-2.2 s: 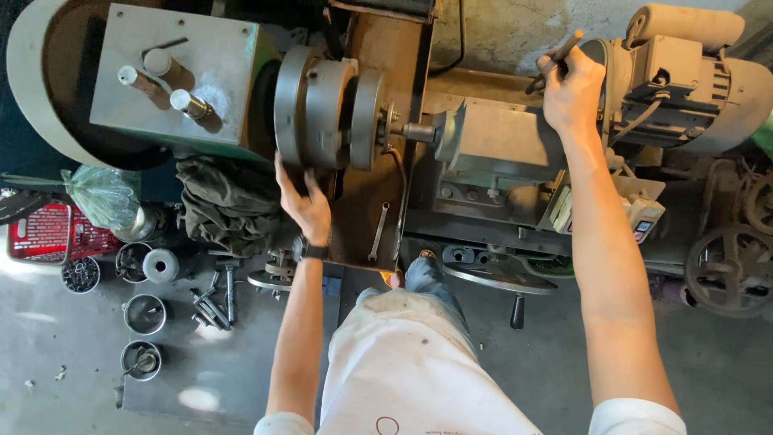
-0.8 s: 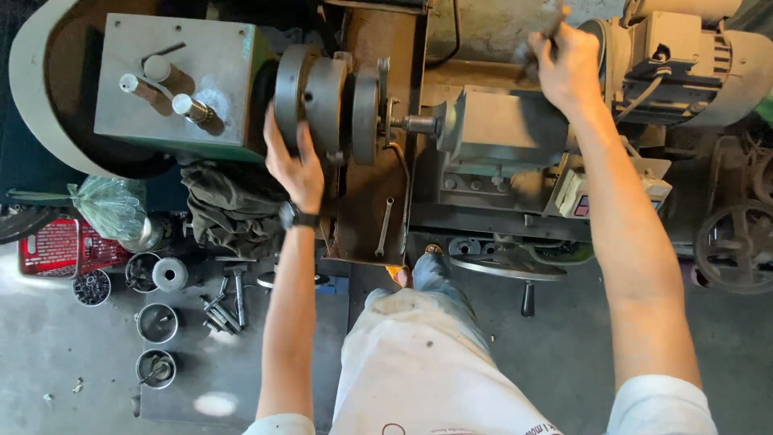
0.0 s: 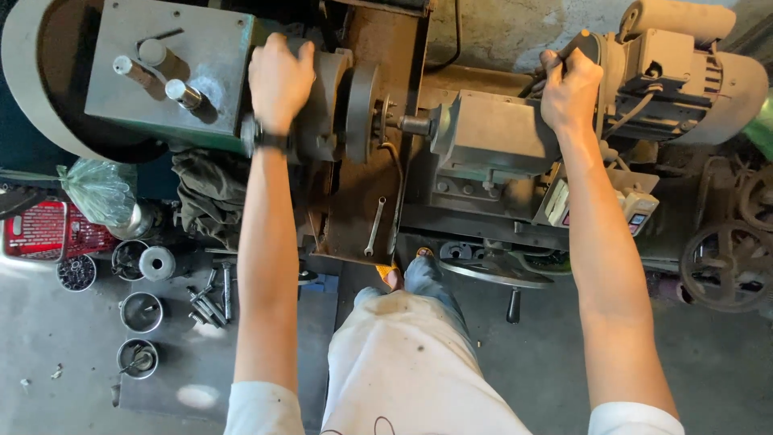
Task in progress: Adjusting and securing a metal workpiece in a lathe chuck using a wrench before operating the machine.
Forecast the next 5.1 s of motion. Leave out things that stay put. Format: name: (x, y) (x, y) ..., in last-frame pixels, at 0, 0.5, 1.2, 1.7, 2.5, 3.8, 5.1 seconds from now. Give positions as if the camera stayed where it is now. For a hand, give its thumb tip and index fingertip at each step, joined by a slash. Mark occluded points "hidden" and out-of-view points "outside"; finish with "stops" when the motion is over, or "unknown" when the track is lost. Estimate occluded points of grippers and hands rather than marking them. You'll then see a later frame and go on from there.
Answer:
long metal rod: (559, 62) (555, 60) (553, 52) (396, 28) (542, 13) (551, 58) (553, 60)
left hand: (309, 47)/(286, 48) (304, 182)/(289, 168) (295, 109)/(267, 82) (314, 43)/(291, 28) (296, 88)/(274, 74) (305, 182)/(283, 163) (300, 176)/(285, 165)
right hand: (553, 53)/(545, 62) (548, 51)/(542, 58) (549, 40)/(550, 44) outside/(393, 15) (534, 22)/(537, 37) (549, 52)/(538, 60) (548, 54)/(539, 62)

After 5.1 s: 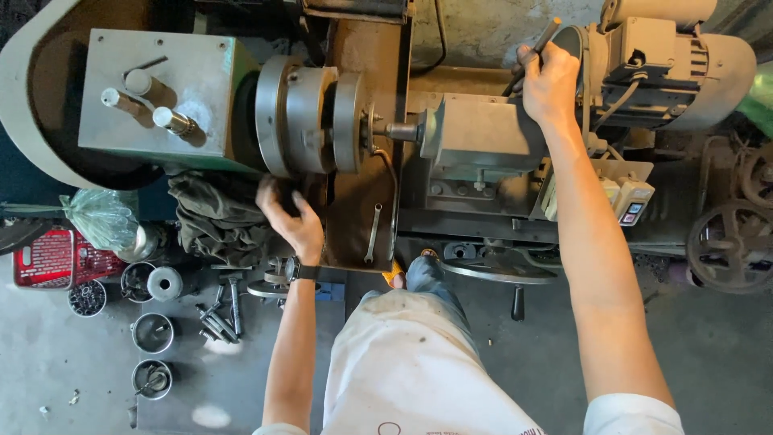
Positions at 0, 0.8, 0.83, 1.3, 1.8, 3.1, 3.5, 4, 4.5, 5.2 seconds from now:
long metal rod: (534, 54) (384, 233) (384, 233) (383, 233) (376, 244) (397, 234) (397, 242) (398, 242) (425, 170) (368, 34)
left hand: (290, 190)/(275, 180) (281, 73)/(263, 63) (278, 79)/(259, 68) (293, 181)/(264, 169) (291, 57)/(269, 68) (292, 53)/(268, 64) (278, 87)/(257, 76) (292, 176)/(269, 164) (271, 104)/(259, 87) (284, 62)/(262, 68)
right hand: (528, 49)/(520, 57) (385, 231)/(375, 222) (383, 230)/(373, 219) (379, 210)/(377, 206) (371, 251)/(370, 252) (392, 238)/(391, 230) (393, 246)/(391, 238) (393, 244)/(397, 245) (413, 167)/(408, 169) (357, 39)/(369, 57)

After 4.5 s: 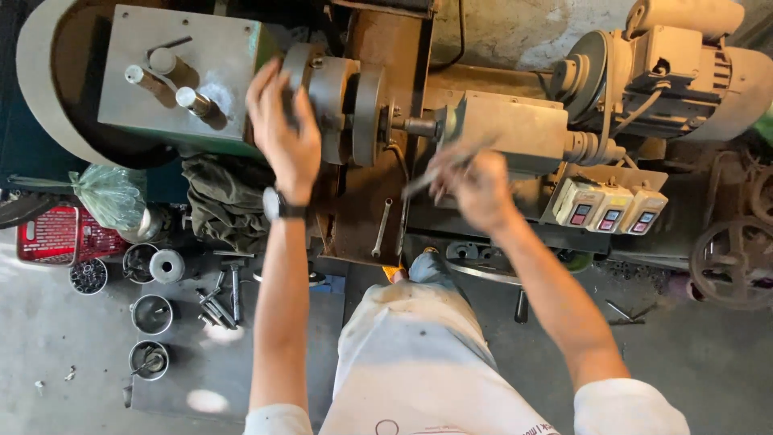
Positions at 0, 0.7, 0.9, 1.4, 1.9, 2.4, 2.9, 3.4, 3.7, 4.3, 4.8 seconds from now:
long metal rod: (449, 167) (399, 27) (411, 32) (557, 58) (562, 54) (559, 52) (411, 40) (406, 39) (531, 20) (553, 51) (556, 52)
left hand: (300, 92)/(290, 74) (313, 50)/(289, 55) (314, 50)/(289, 54) (313, 159)/(286, 147) (319, 58)/(303, 40) (309, 103)/(282, 83) (316, 48)/(296, 56) (318, 47)/(294, 53) (310, 74)/(287, 65) (302, 137)/(276, 123) (319, 53)/(297, 51)
right hand: (438, 163)/(432, 165) (388, 32)/(398, 50) (415, 10)/outside (543, 58)/(543, 63) (552, 55)/(548, 58) (556, 54)/(548, 57) (415, 12)/(413, 11) (407, 19)/(410, 7) (513, 18)/(512, 28) (543, 55)/(541, 59) (553, 51)/(547, 56)

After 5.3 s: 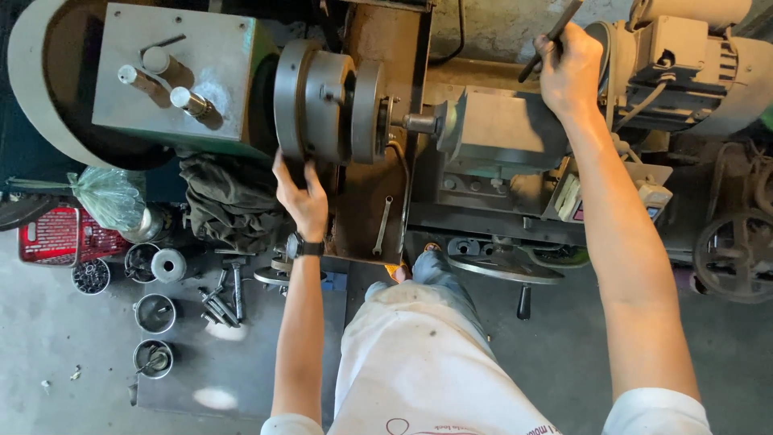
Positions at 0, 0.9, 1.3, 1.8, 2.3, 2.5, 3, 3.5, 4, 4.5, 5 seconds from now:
long metal rod: (551, 40) (370, 2) (427, 16) (564, 51) (577, 51) (576, 54) (569, 152) (385, 238) stops
small combination wrench: (383, 225) (383, 225) (383, 225) (383, 225) (383, 225) (383, 225) (383, 225) (383, 225) (367, 227) (388, 173) (389, 162)
left hand: (308, 163)/(282, 148) (306, 46)/(282, 47) (304, 50)/(281, 49) (314, 180)/(288, 167) (315, 35)/(291, 34) (302, 88)/(279, 67) (298, 199)/(273, 186) (300, 51)/(287, 39) (307, 48)/(283, 52) stops
right hand: (549, 37)/(541, 40) (381, 22)/(388, 40) outside (553, 51)/(551, 56) (566, 47)/(559, 52) (571, 47)/(562, 50) (570, 110)/(554, 109) (389, 213)/(378, 195) (362, 207)/(366, 202) (394, 150)/(393, 139) (390, 145)/(392, 147)

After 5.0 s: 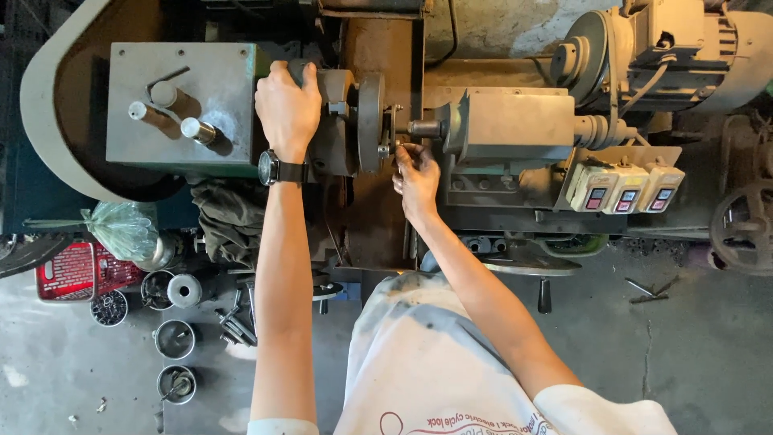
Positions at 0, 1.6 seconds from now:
small combination wrench: (401, 167) (396, 234)
left hand: (309, 64)/(284, 65) outside
right hand: (399, 150)/(400, 151) (552, 93)/(552, 89)

